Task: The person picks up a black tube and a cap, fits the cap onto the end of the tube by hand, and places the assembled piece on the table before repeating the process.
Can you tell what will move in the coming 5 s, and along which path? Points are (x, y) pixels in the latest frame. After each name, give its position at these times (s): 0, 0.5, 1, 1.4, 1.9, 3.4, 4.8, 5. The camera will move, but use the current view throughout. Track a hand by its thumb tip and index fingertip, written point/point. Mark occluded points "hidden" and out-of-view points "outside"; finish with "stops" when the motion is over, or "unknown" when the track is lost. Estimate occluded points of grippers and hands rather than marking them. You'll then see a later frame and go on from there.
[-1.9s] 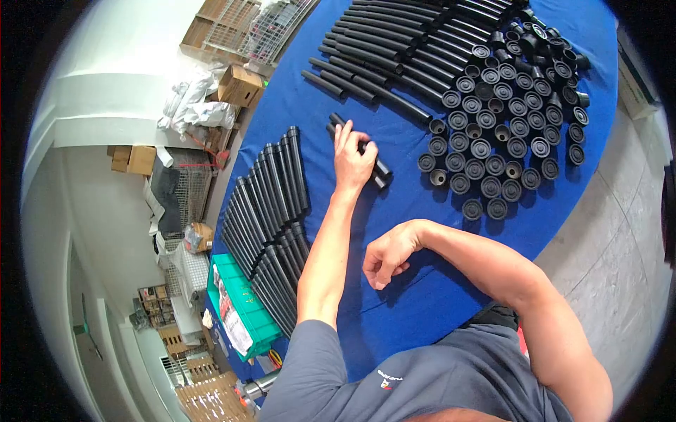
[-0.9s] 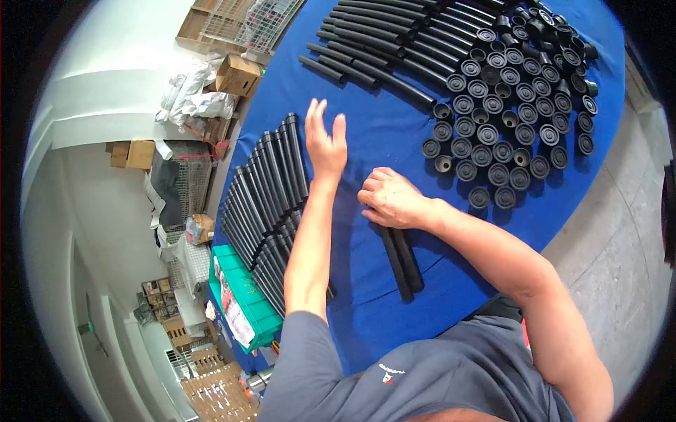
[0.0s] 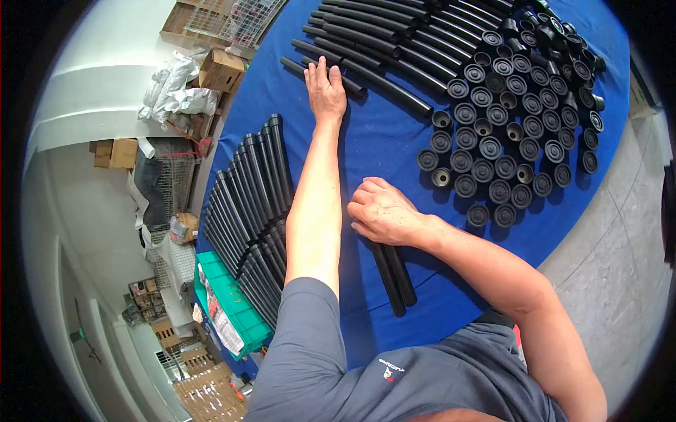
black plastic tube: (401, 95) (391, 102) (387, 101) (387, 101) (387, 101) (375, 112) stops
black plastic tube: (301, 71) (301, 71) (297, 78) (295, 81) (296, 80) (293, 89) stops
black plastic tube: (337, 80) (331, 80) (330, 84) (326, 90) (326, 88) (320, 95) stops
black plastic tube: (316, 52) (310, 57) (309, 61) (306, 66) (307, 65) (302, 73) stops
left hand: (337, 66)/(322, 55) (350, 69)/(327, 58) (346, 70)/(323, 61) (338, 73)/(324, 63) (348, 73)/(324, 62) (371, 124)/(389, 106) (383, 127)/(393, 117) (387, 131)/(400, 123)

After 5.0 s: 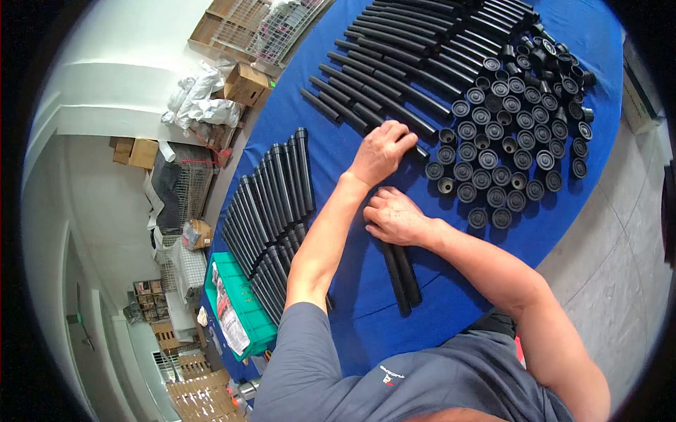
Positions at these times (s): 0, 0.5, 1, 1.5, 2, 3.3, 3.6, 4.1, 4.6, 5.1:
black plastic tube: (392, 131) (345, 199) (386, 274) stops
black plastic tube: (320, 105) (320, 105) (320, 105) (318, 107) (334, 124) (335, 140) (335, 146) (335, 146) (340, 189) (352, 272)
black plastic tube: (344, 112) (344, 112) (344, 112) (344, 112) (344, 117) hidden hidden hidden (335, 158) (338, 215)
black plastic tube: (330, 90) (330, 90) (330, 90) (330, 90) (330, 90) (329, 102) (327, 105) (324, 112) (341, 145) (352, 225)
left hand: (401, 146)/(411, 138) (356, 198)/(333, 173) (370, 239)/(369, 233) (360, 117)/(317, 102) (371, 135)/(333, 119) (340, 118)/(330, 106) (349, 117)/(334, 105) (350, 119)/(334, 108) (357, 167)/(357, 158) (370, 260)/(369, 249)

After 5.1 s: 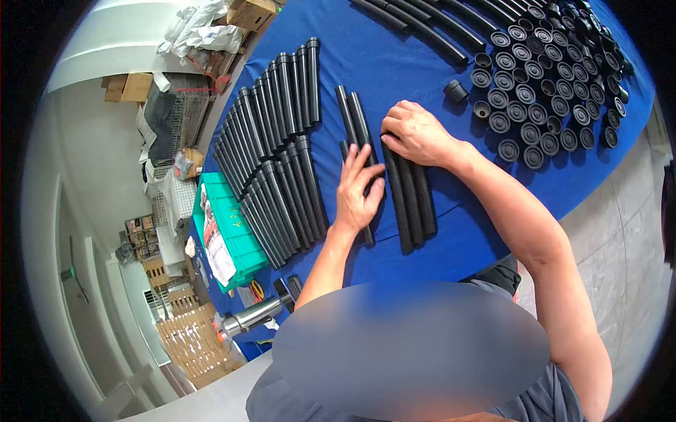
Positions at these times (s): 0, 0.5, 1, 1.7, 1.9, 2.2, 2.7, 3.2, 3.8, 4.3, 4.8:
black plastic tube: (421, 187) (421, 187) (421, 187) (450, 167) (461, 162) stops
black plastic tube: (409, 195) (409, 195) (409, 195) (439, 179) (450, 173) stops
black plastic tube: (397, 200) (397, 200) (397, 200) (422, 168) (430, 155) stops
black plastic tube: (357, 193) (368, 239) (367, 210) (378, 161) (384, 154) stops
black plastic tube: (349, 127) (369, 177) (370, 178) (390, 153) (396, 149) stops
black plastic tube: (364, 137) (384, 196) (384, 196) (405, 159) (412, 151) stops
black plastic tube: (380, 13) (380, 13) (380, 13) (380, 13) (380, 13) (380, 13) (380, 13) (380, 13) (380, 13) (380, 13) (366, 27)
left hand: (380, 180)/(381, 167) (389, 242)/(373, 209) (402, 269)/(363, 218) (436, 216)/(409, 164) (441, 211)/(413, 160) (443, 208)/(415, 159) (441, 209)/(416, 159) (443, 209)/(413, 159) (404, 162)/(371, 130) (369, 36)/(370, 6) (381, 22)/(357, 20)
right hand: (387, 138)/(390, 131) (387, 137)/(389, 127) (387, 133)/(384, 122) (392, 112)/(391, 101) (399, 108)/(398, 96) (408, 94)/(413, 82) (412, 95)/(412, 87) (413, 98)/(412, 80) (410, 113)/(406, 92) stops

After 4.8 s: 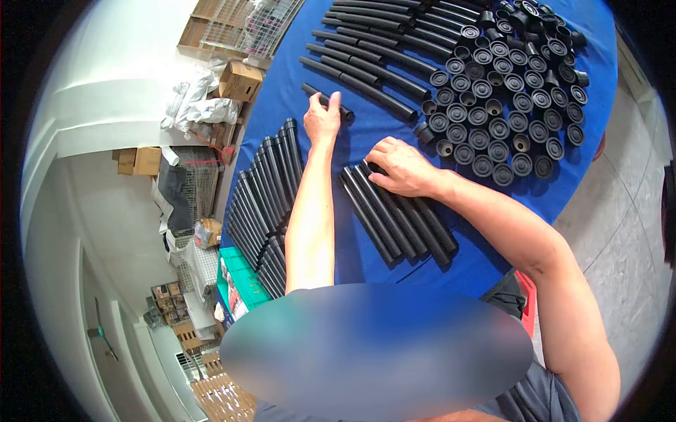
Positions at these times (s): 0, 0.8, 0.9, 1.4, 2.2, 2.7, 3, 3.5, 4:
black plastic tube: (327, 101) (345, 227) (349, 228) (361, 230) stops
black plastic tube: (380, 97) (380, 97) (380, 97) (380, 97) (372, 105) (366, 108) (320, 130) (353, 246) (360, 247)
left hand: (338, 95)/(319, 95) (359, 241)/(336, 226) (362, 243)/(342, 228) (336, 208)/(324, 194) (377, 101)/(363, 97) (376, 103)/(362, 100) (324, 128)/(305, 120) (361, 252)/(342, 238) (338, 223)/(324, 215)

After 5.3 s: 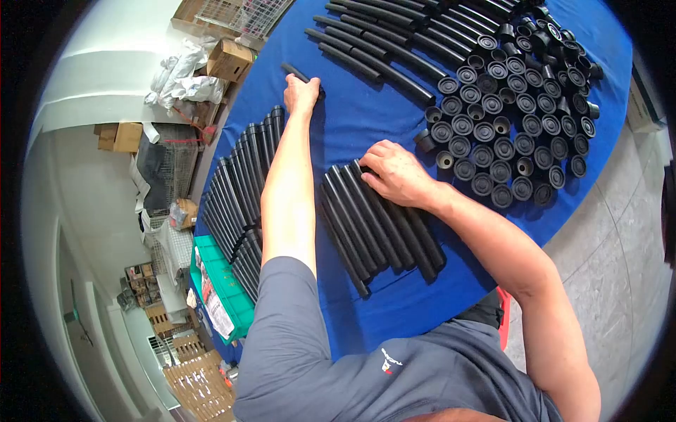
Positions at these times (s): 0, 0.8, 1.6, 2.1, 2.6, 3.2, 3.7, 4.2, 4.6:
black plastic tube: (303, 80) (328, 255) (337, 248) (335, 246) (336, 249) (335, 248) (337, 247) (337, 245) (333, 251)
left hand: (313, 81)/(289, 77) (344, 276)/(320, 260) (328, 254)/(318, 243) (328, 254)/(319, 244) (329, 255)/(321, 246) (330, 255)/(323, 247) (331, 253)/(323, 246) (330, 253)/(323, 246) (330, 261)/(324, 252)
right hand: (366, 176)/(367, 165) (357, 179)/(353, 161) (424, 368)/(431, 358) (414, 370)/(418, 356) (404, 363)/(409, 351) (406, 354)/(413, 344) (414, 341)/(417, 333) (446, 280)/(440, 276) unknown

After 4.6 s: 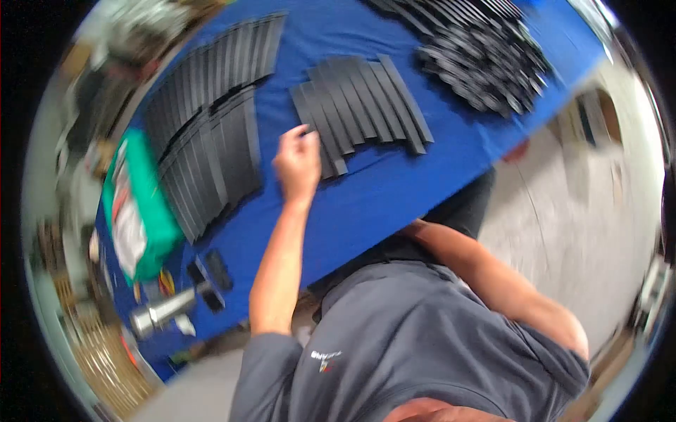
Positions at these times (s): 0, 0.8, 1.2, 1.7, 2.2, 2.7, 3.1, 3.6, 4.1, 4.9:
black plastic tube: (325, 130) (325, 130) (325, 130) (325, 130) (325, 130) (325, 130) (325, 130) (325, 130) (325, 130) (349, 119)
black plastic tube: (312, 132) (310, 134) (310, 134) (310, 134) (310, 134) (310, 134) (310, 134) (310, 134) (310, 134) (345, 127)
left hand: (312, 134)/(304, 128) (322, 154)/(298, 143) (316, 145)/(298, 139) (316, 143)/(300, 139) (311, 143)/(296, 139) (307, 137)/(295, 135) (307, 134)/(297, 133) (307, 137)/(296, 135) (308, 136)/(288, 125) (369, 128)/(347, 108)

